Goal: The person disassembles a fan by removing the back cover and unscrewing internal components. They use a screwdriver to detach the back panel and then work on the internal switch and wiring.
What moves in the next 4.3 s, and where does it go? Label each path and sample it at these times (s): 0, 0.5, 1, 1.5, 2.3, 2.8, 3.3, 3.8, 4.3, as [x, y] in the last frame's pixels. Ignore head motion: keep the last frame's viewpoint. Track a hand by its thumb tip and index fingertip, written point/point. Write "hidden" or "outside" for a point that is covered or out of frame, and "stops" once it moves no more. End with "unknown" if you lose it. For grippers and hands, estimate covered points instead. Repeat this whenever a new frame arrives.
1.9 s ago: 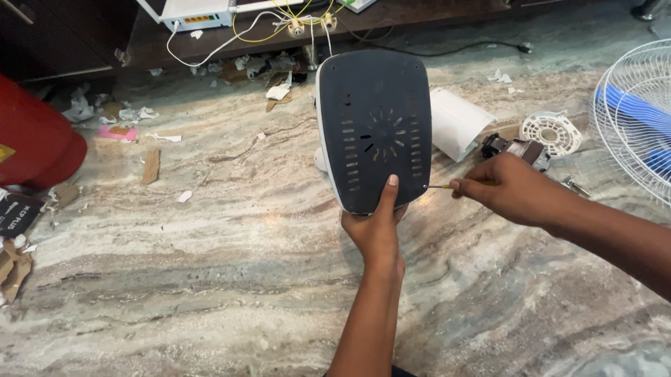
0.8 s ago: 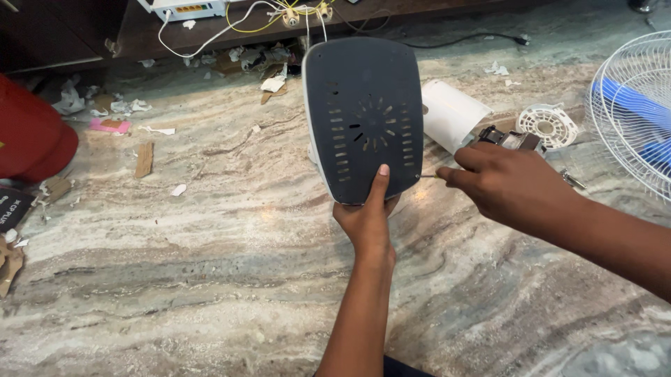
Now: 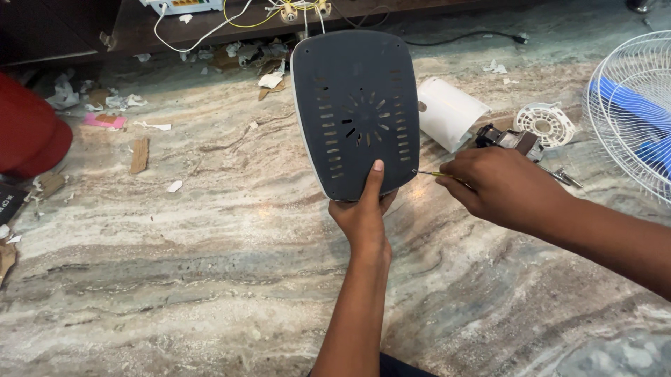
right hand: [440, 186]/[444, 179] [460, 177]/[440, 168] [451, 188]/[437, 168] [439, 182]/[437, 177] [441, 193]/[447, 179] [460, 180]/[434, 169] [443, 185]/[452, 181] [444, 190]/[444, 175] [450, 184]/[447, 176]

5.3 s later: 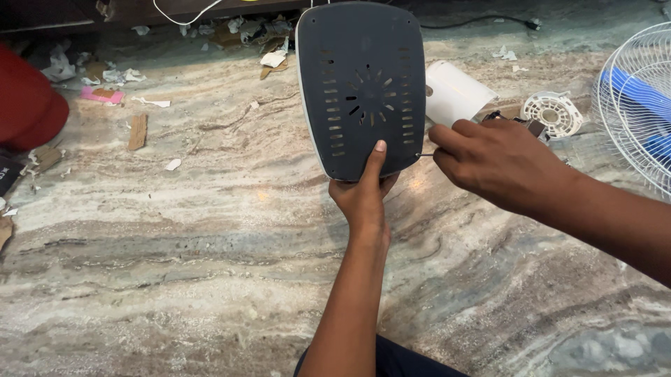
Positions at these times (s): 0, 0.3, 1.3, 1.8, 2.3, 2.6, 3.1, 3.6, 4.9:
right hand: [458, 160]/[455, 153] [442, 161]/[461, 154] [451, 156]/[448, 149] [447, 165]/[449, 152] [463, 158]/[439, 147] [458, 160]/[458, 152] [446, 171]/[461, 158] [462, 160]/[460, 153] [423, 169]/[430, 159]

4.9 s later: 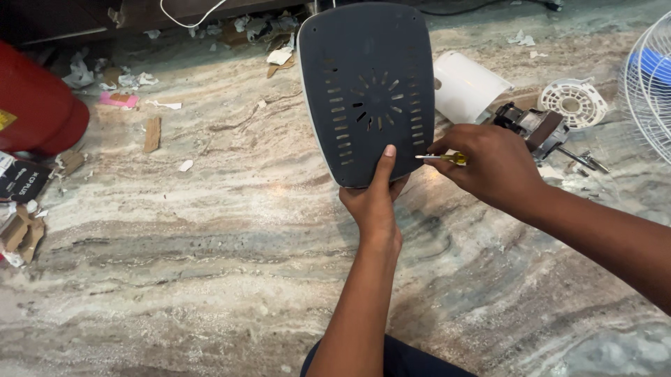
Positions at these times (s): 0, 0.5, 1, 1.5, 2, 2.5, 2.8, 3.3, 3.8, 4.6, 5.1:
dark vented base cover: [368, 94] [368, 96] [368, 95] [375, 95] [376, 95] [369, 92] [371, 93] [370, 100] [377, 140] [430, 122] [396, 166]
white fan base housing: [309, 107] [308, 106] [307, 106] [317, 106] [317, 105] [310, 103] [313, 104] [310, 111] [321, 121] [360, 121] [351, 141]
yellow-handled screwdriver: [446, 158] [436, 178] [465, 162] [447, 162] [440, 184] [640, 160] [638, 188] [657, 161] [407, 72] [502, 95] [443, 121]
left hand: [391, 149]/[376, 147] [392, 150]/[377, 147] [394, 151]/[369, 148] [398, 151]/[376, 149] [401, 151]/[380, 148] [396, 147]/[376, 145] [398, 149]/[373, 146] [396, 150]/[377, 150] [395, 177]/[373, 168] [391, 157]/[357, 141] [372, 144]/[353, 134]
right hand: [431, 165]/[439, 155] [438, 171]/[431, 157] [440, 168]/[453, 156] [439, 170]/[443, 160] [448, 166]/[439, 156] [603, 158]/[608, 156] [610, 193]/[609, 191] [624, 153]/[620, 171] [388, 102]/[370, 50] [485, 105]/[494, 82] [442, 135]/[431, 113]

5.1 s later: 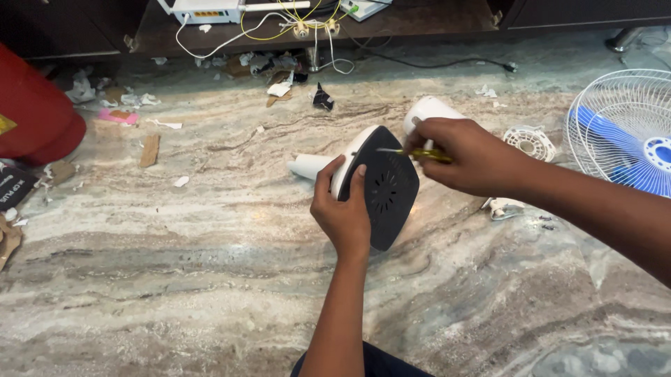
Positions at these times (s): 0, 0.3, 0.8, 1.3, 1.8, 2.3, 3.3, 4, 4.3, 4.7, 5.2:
dark vented base cover: [382, 188] [360, 203] [379, 193] [369, 203] [360, 213] [400, 207] [463, 188] [543, 317] stops
white fan base housing: [344, 165] [336, 166] [338, 166] [348, 165] [356, 164] [370, 163] [354, 152] [306, 155] [344, 158] [382, 178] [389, 191]
yellow-handled screwdriver: [421, 153] [391, 129] [374, 139] [388, 148] [394, 150] [441, 134] [524, 146] [439, 182] [424, 147] [438, 120] [454, 116]
left hand: [362, 169]/[346, 160] [374, 173]/[352, 159] [385, 176]/[358, 158] [384, 176]/[358, 157] [400, 183]/[372, 162] [418, 195]/[398, 166] [324, 186]/[311, 169] [331, 205]/[325, 194] [375, 210]/[376, 197] [340, 238]/[336, 223] [341, 222]/[356, 213]
right hand: [421, 164]/[412, 146] [380, 139]/[383, 130] [378, 135]/[378, 129] [400, 158]/[389, 141] [410, 163]/[403, 145] [418, 148]/[434, 170] [515, 159]/[514, 175] [424, 163]/[410, 178] [392, 160]/[400, 170] [418, 144]/[424, 145] [429, 144]/[434, 132]

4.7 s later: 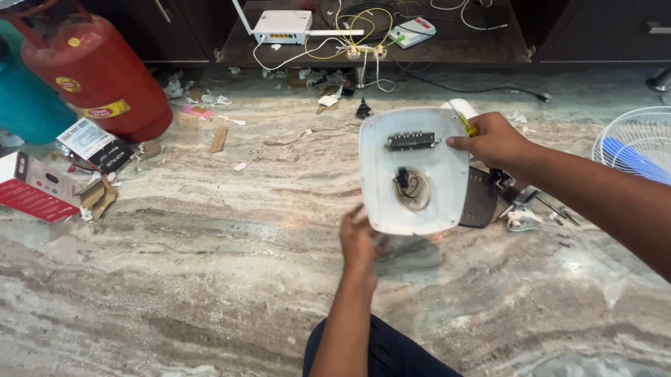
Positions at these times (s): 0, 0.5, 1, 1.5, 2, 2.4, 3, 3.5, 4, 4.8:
white fan base housing: [414, 171] [419, 178] [401, 186] [383, 166] [421, 172] [435, 165] [438, 167] [437, 172] [438, 175] [452, 191]
yellow-handled screwdriver: [467, 124] [479, 118] [535, 66] [512, 87] [456, 193] [460, 211] [467, 209] [467, 213] [469, 214] [469, 228]
left hand: [374, 213]/[371, 205] [375, 198]/[389, 195] [366, 199]/[372, 201] [362, 173]/[360, 178] [397, 197]/[397, 193] [417, 197]/[415, 192] [419, 202]/[417, 201] [417, 205]/[417, 206] [419, 206]/[417, 209] [436, 209]/[422, 210]
right hand: [447, 142]/[454, 146] [456, 140]/[462, 132] [506, 95]/[503, 91] [503, 108]/[497, 103] [461, 198]/[455, 188] [463, 214]/[458, 207] [473, 212]/[467, 207] [472, 215]/[466, 208] [472, 215]/[467, 207] [466, 228]/[457, 227]

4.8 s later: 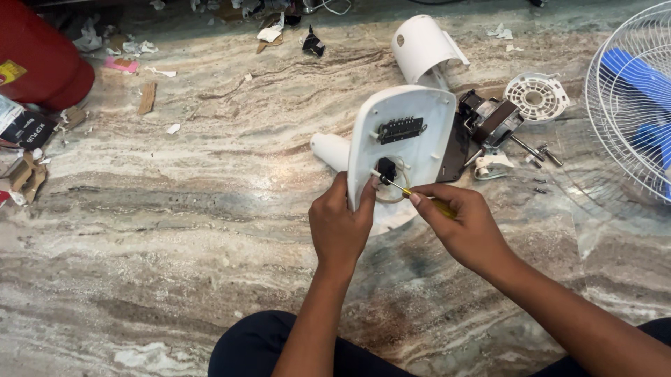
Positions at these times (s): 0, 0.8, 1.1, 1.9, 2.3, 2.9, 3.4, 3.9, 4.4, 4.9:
white fan base housing: [396, 155] [396, 167] [396, 166] [396, 169] [396, 167] [407, 175] [430, 200] [450, 212] [431, 176] [422, 167]
yellow-handled screwdriver: [421, 199] [413, 199] [422, 205] [423, 199] [426, 199] [451, 184] [505, 197] [521, 179] [520, 178] [509, 159]
left hand: [375, 180]/[361, 181] [377, 192]/[366, 186] [376, 193]/[365, 185] [377, 191]/[364, 186] [376, 195]/[366, 180] [343, 171]/[340, 166] [437, 114]/[417, 110] [456, 131]/[442, 122] [414, 92]/[402, 89] [418, 81]/[402, 81]
right hand: [415, 200]/[409, 197] [415, 198]/[405, 204] [413, 207]/[410, 200] [417, 198]/[420, 197] [420, 207]/[422, 192] [438, 188]/[434, 171] [503, 210]/[483, 180] [509, 191]/[500, 173] [507, 185]/[495, 169] [497, 159]/[489, 144]

